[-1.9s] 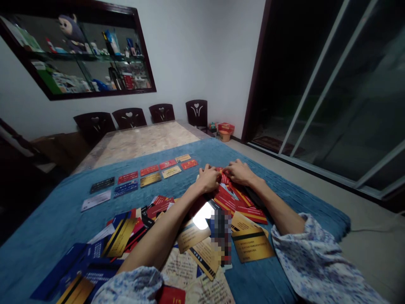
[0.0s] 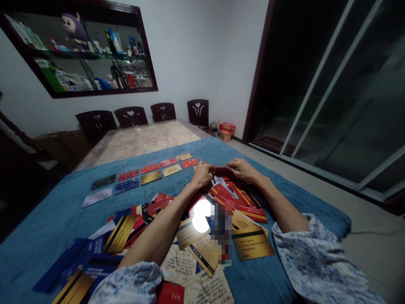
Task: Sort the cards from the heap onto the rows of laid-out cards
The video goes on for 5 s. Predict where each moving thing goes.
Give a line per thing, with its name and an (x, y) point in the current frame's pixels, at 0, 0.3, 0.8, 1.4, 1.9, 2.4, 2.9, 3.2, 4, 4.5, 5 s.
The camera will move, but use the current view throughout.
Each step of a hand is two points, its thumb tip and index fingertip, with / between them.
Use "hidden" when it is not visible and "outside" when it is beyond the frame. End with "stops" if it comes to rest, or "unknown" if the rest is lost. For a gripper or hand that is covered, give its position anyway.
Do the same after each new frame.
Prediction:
red card with white text: (221, 171) (221, 170) (220, 170) (219, 167) (216, 164) (204, 169) (199, 175) (193, 176) (163, 174) (152, 172) (149, 170)
left hand: (210, 173)/(216, 174) (212, 170)/(218, 168) (209, 169)/(214, 166) (209, 167)/(214, 162) (205, 165)/(211, 159) (195, 176)/(199, 165) (191, 182)/(193, 175) (185, 184)/(189, 177) (156, 184)/(161, 178) (145, 180)/(150, 174) (142, 178)/(146, 174)
right hand: (226, 168)/(223, 171) (225, 166)/(222, 167) (227, 170)/(221, 165) (226, 169)/(220, 161) (224, 168)/(219, 157) (211, 172)/(208, 161) (208, 178)/(204, 168) (203, 180)/(200, 172) (176, 178)/(174, 173) (164, 174)/(162, 170) (160, 171)/(159, 169)

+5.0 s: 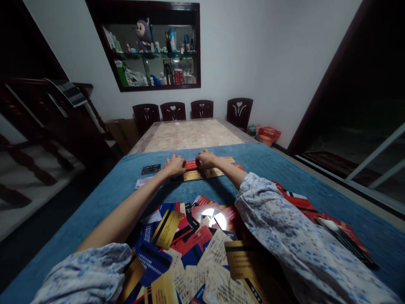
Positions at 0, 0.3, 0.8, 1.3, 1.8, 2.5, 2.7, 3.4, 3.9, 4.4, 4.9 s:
red card with white text: hidden hidden hidden hidden hidden hidden hidden (284, 196) (292, 197) (293, 198) (291, 194)
left hand: (183, 171)/(186, 168) (182, 171)/(185, 169) (183, 171)/(185, 170) (184, 170)/(187, 167) (185, 166)/(187, 161) (208, 169)/(210, 173) (219, 173)/(222, 177) (258, 189)/(262, 191) (284, 201)/(283, 203) (287, 204)/(284, 205) (286, 193)/(283, 198)
right hand: (200, 168)/(198, 165) (199, 169)/(197, 166) (200, 168)/(197, 165) (200, 167)/(197, 165) (202, 165)/(199, 162) (235, 164)/(231, 166) (250, 169)/(245, 171) (291, 188)/(287, 189) (299, 198)/(293, 195) (298, 202)/(293, 196) (300, 199)/(292, 194)

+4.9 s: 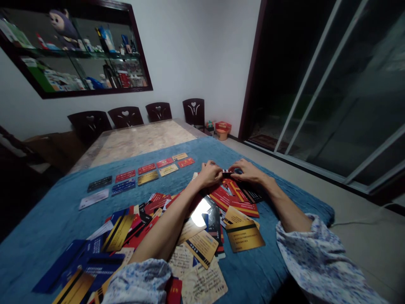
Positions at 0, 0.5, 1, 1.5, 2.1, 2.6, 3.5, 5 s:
red card with white text: (227, 173) (224, 168) (224, 167) (223, 165) (220, 167) (213, 171) (196, 177) (148, 177)
left hand: (221, 174)/(222, 178) (212, 170)/(219, 162) (211, 172)/(219, 162) (211, 170)/(217, 160) (213, 173)/(214, 166) (206, 179)/(206, 173) (188, 183)/(188, 180) (139, 187)/(144, 181)
right hand: (231, 175)/(228, 173) (233, 169)/(227, 167) (231, 168)/(226, 161) (230, 171)/(224, 160) (225, 172)/(221, 162) (219, 176)/(216, 168) (203, 181)/(201, 174) (157, 182)/(158, 176)

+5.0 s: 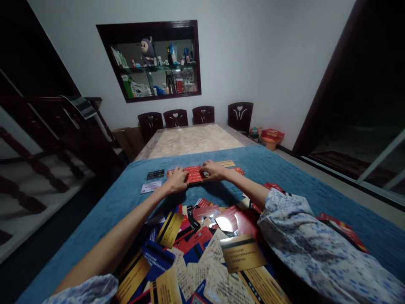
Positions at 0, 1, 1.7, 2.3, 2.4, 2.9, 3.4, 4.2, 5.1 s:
red card with white text: (194, 176) (177, 169) (186, 169) (192, 170) stops
left hand: (186, 183)/(189, 178) (172, 174)/(173, 170) (180, 174)/(182, 172) (186, 175)/(187, 175) (186, 175)/(187, 175) (186, 176)/(188, 174) (189, 172)/(192, 167) (220, 193)/(226, 187) (224, 233)/(232, 235)
right hand: (203, 183)/(203, 177) (185, 173)/(185, 168) (194, 172)/(193, 169) (201, 172)/(200, 171) (202, 172)/(200, 171) (202, 171)/(200, 170) (212, 170)/(209, 165) (252, 185)/(246, 183) (249, 227)/(247, 226)

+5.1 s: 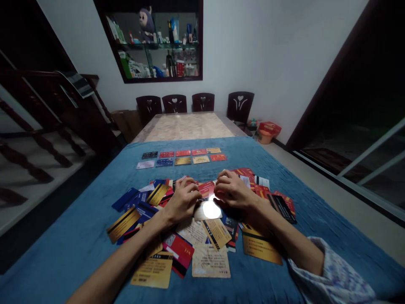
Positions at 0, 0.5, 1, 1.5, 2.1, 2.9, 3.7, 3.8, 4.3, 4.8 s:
gold card with black stripe: (208, 209) (208, 213) (209, 208) (208, 199) (207, 196) (207, 188) stops
left hand: (198, 198)/(203, 200) (199, 221)/(204, 215) (201, 212)/(206, 205) (199, 207)/(204, 199) (200, 200)/(203, 197) (195, 192)/(200, 189) (192, 189)/(197, 186) (191, 187)/(196, 182) (197, 194)/(207, 185) (195, 194)/(203, 185)
right hand: (216, 195)/(215, 196) (213, 212)/(212, 206) (213, 217)/(208, 203) (213, 210)/(207, 195) (212, 203)/(208, 194) (213, 192)/(209, 193) (217, 185)/(212, 186) (217, 185)/(213, 186) (215, 187)/(211, 186) (214, 190)/(209, 185)

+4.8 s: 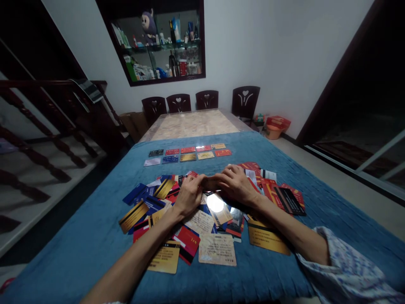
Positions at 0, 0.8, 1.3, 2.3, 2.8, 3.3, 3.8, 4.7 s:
gold card with black stripe: (212, 182) (209, 177) (203, 173) (189, 157) stops
left hand: (199, 187)/(207, 179) (200, 188)/(203, 172) (195, 182)/(198, 171) (181, 164)/(185, 158) (180, 162)/(184, 159) (179, 164)/(183, 161) (178, 163)/(185, 156) (198, 182)/(204, 182)
right hand: (218, 184)/(213, 178) (217, 181)/(212, 169) (212, 180)/(209, 169) (196, 163)/(195, 158) (194, 161)/(194, 157) (195, 161)/(194, 159) (194, 159)/(193, 155) (211, 170)/(209, 172)

